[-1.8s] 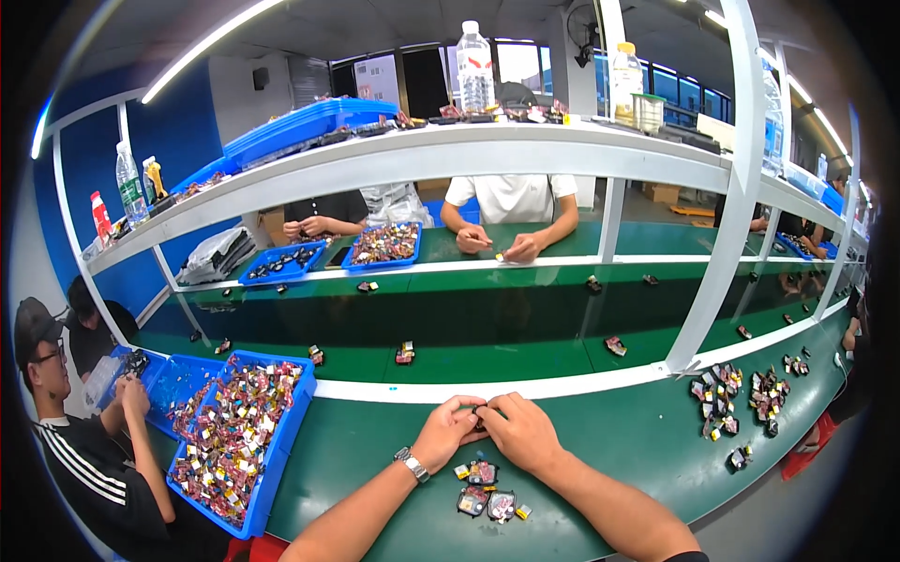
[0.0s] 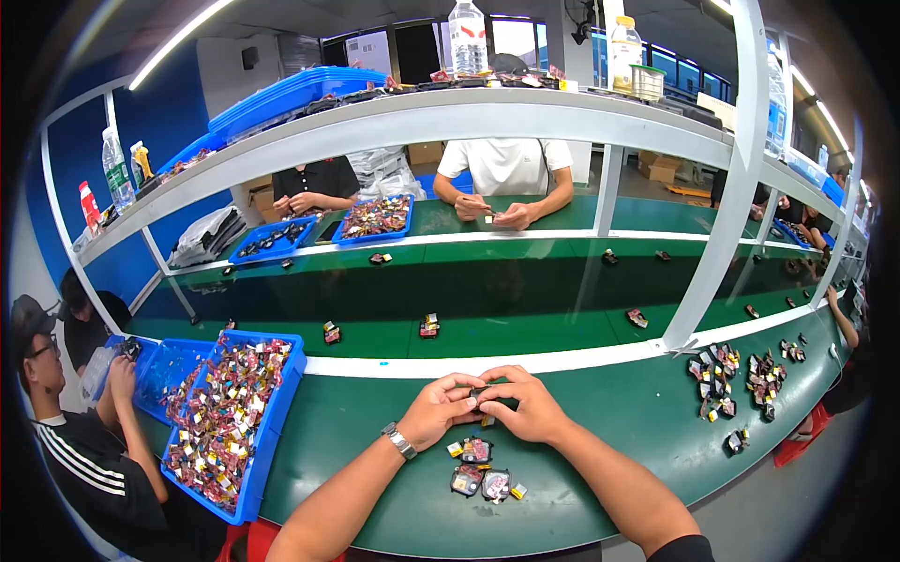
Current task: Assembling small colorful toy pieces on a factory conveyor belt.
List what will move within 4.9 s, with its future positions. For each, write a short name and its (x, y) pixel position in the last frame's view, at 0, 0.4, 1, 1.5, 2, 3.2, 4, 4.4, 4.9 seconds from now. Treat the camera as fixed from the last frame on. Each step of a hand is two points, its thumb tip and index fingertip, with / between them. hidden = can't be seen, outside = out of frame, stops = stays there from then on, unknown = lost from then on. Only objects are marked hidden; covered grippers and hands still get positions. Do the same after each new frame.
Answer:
black toy shell with circuit board: (480, 400) (486, 398) (497, 398) (500, 400) (498, 394) (477, 396) (478, 382) (509, 365) (549, 340)
black toy shell with circuit board: (429, 326) (429, 326) (429, 326) (429, 326) (429, 326) (429, 326) (429, 326) (429, 326) (478, 378)
left hand: (473, 399)/(481, 383) (467, 397)/(476, 382) (464, 393)/(474, 381) (465, 395)/(473, 382) (467, 394)/(472, 383) (467, 389)/(473, 376) (467, 382)/(465, 360) (472, 384)/(478, 371) (448, 367)/(466, 372)
right hand: (485, 407)/(482, 401) (481, 406)/(478, 399) (480, 405)/(476, 398) (478, 406)/(475, 398) (476, 405)/(472, 395) (482, 398)/(480, 389) (491, 375)/(492, 359) (517, 330)/(537, 309) (493, 392)/(497, 354)

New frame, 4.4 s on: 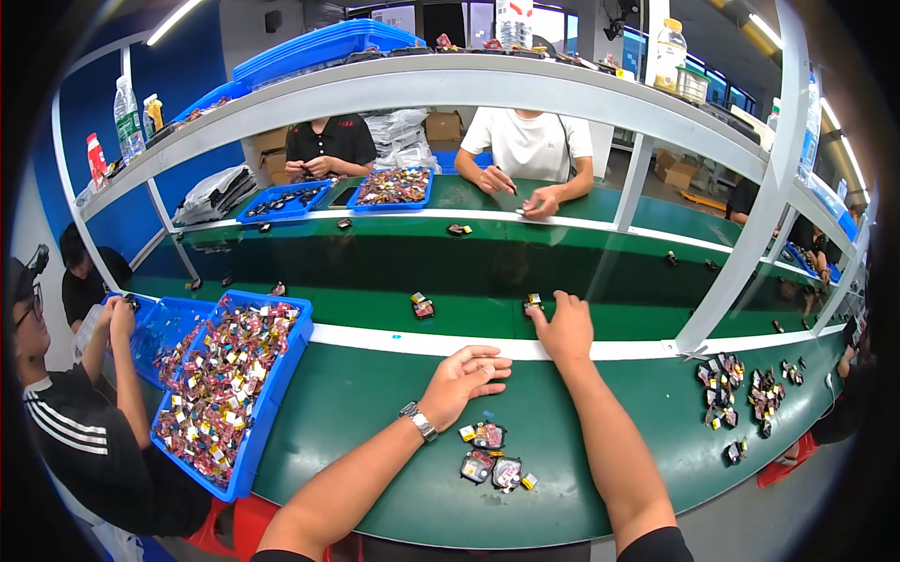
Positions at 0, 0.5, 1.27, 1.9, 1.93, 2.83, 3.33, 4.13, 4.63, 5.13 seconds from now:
black toy shell with circuit board: (601, 350) (695, 326) stops
black toy shell with circuit board: (533, 306) (509, 360) (503, 377) (500, 378) (500, 378) (506, 384) (509, 385) (510, 385) (508, 381) (507, 377)
left hand: (491, 366)/(497, 353) (467, 345)/(485, 353) (494, 381)/(502, 360) (491, 382)/(501, 362) (491, 381)/(501, 362) (491, 383)/(502, 364) (496, 390)/(506, 367) (490, 379)/(497, 365) stops
right hand: (537, 314)/(559, 296) (513, 376)/(521, 337) (510, 383)/(511, 369) (510, 386)/(505, 374) (510, 386)/(506, 375) (510, 393)/(510, 383) (508, 389)/(507, 384) (502, 391)/(500, 381) (499, 390)/(495, 380) (497, 390)/(492, 378)

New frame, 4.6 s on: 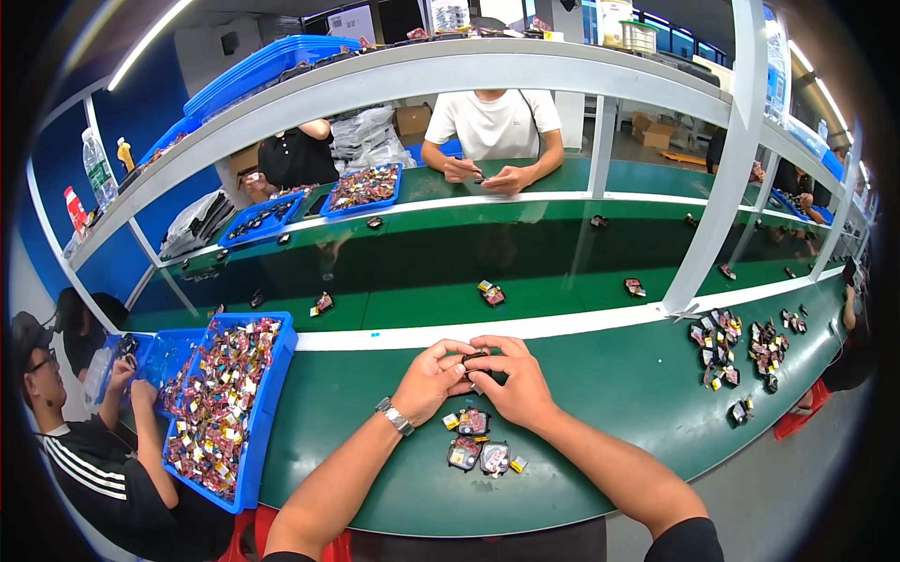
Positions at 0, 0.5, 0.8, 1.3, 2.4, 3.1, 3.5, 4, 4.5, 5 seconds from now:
black toy shell with circuit board: (475, 367) (475, 363) (474, 366) (466, 362) (507, 332) (560, 308) (598, 289) stops
black toy shell with circuit board: (492, 294) (492, 294) (492, 294) (492, 294) (492, 294) (523, 293) (433, 384) (457, 376) (458, 376) (468, 380)
left hand: (465, 365)/(470, 353) (464, 365)/(466, 351) (463, 363)/(467, 348) (466, 360)/(470, 347) (463, 354)/(462, 336) (472, 359)/(479, 348) stops
right hand: (476, 376)/(470, 367) (475, 377)/(467, 365) (481, 369)/(475, 357) (477, 368)/(475, 359) (525, 315)/(521, 314) (540, 307)/(549, 278) (488, 383)/(477, 348) (487, 378)/(483, 367) (485, 378)/(484, 372) (481, 383)/(479, 376)

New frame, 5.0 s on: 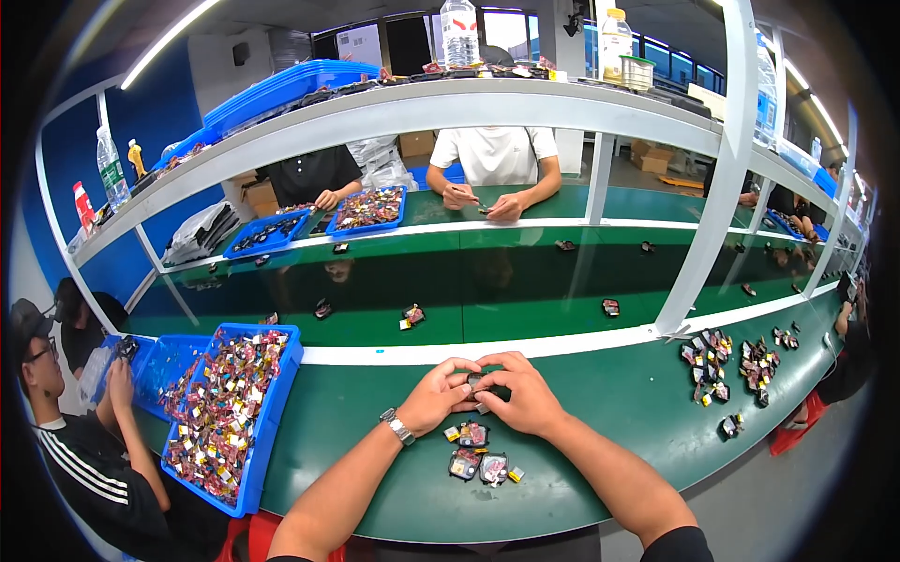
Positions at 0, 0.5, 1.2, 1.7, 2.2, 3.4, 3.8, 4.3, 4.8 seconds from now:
right hand: (483, 398)/(481, 391) (480, 392)/(477, 383) (477, 390)/(472, 380) (476, 391)/(470, 379) (477, 389)/(472, 379) (477, 381)/(477, 373) (477, 380)/(477, 373) (480, 377)/(482, 366) (480, 377)/(479, 365)

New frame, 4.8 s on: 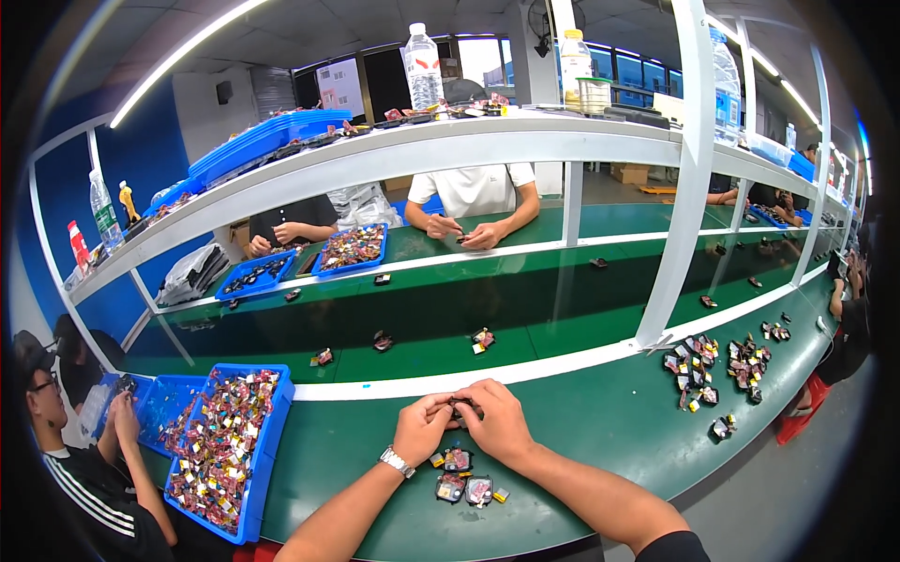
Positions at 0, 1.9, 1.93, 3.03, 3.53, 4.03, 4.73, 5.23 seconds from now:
black toy shell with circuit board: (460, 409) (599, 335) stops
black toy shell with circuit board: (484, 340) (511, 339) (504, 345) (452, 419) stops
left hand: (449, 408)/(456, 398) (459, 407)/(465, 398) (457, 406)/(464, 398) (455, 415)/(462, 396) (458, 424)/(464, 399) (457, 419)/(462, 399) (450, 409)/(457, 395) (452, 409)/(456, 395)
right hand: (462, 404)/(460, 394) (512, 345)/(526, 321) (504, 353)/(517, 326) (472, 424)/(466, 413) (467, 422)/(466, 415) (467, 425)/(463, 417) (465, 418)/(459, 410) (463, 417)/(457, 408)

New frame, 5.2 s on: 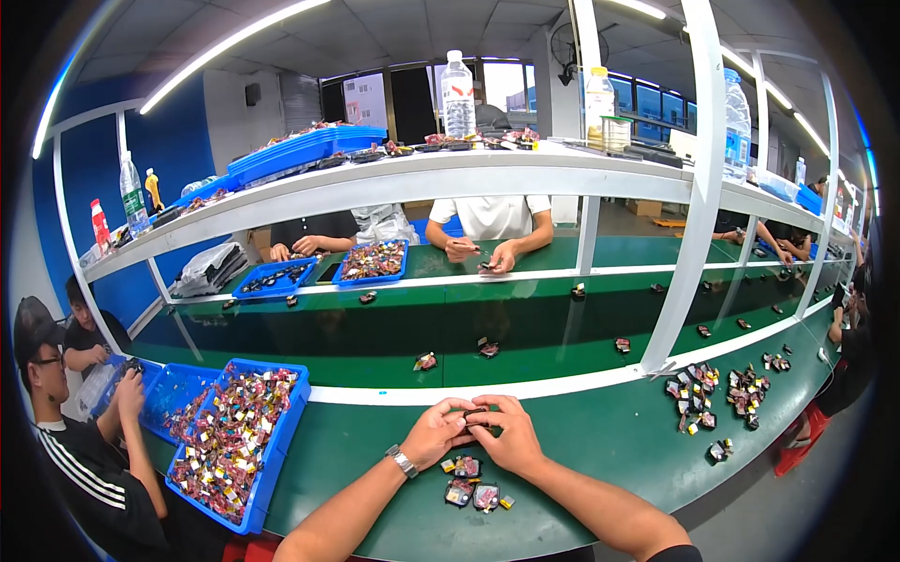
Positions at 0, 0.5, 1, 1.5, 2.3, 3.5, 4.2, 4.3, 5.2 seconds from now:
black toy shell with circuit board: (474, 419) (473, 415) (474, 414) (469, 416) (477, 417) (578, 361) (597, 352) stops
black toy shell with dark red board: (488, 347) (488, 347) (488, 347) (488, 347) (488, 347) (488, 347) (486, 360) (455, 400) (469, 419)
left hand: (464, 420)/(469, 407) (462, 419)/(466, 407) (462, 418)/(466, 406) (465, 414)/(469, 402) (465, 414)/(469, 407) (467, 422)/(473, 414) (461, 411)/(469, 407) (454, 403)/(465, 404) (457, 417)/(464, 403)
right hand: (475, 427)/(470, 418) (476, 427)/(473, 418) (471, 429)/(466, 417) (477, 420)/(474, 412) (479, 415)/(479, 404) (575, 354)/(584, 350) (515, 382)/(518, 346) (492, 414)/(492, 372) (486, 440)/(470, 414)

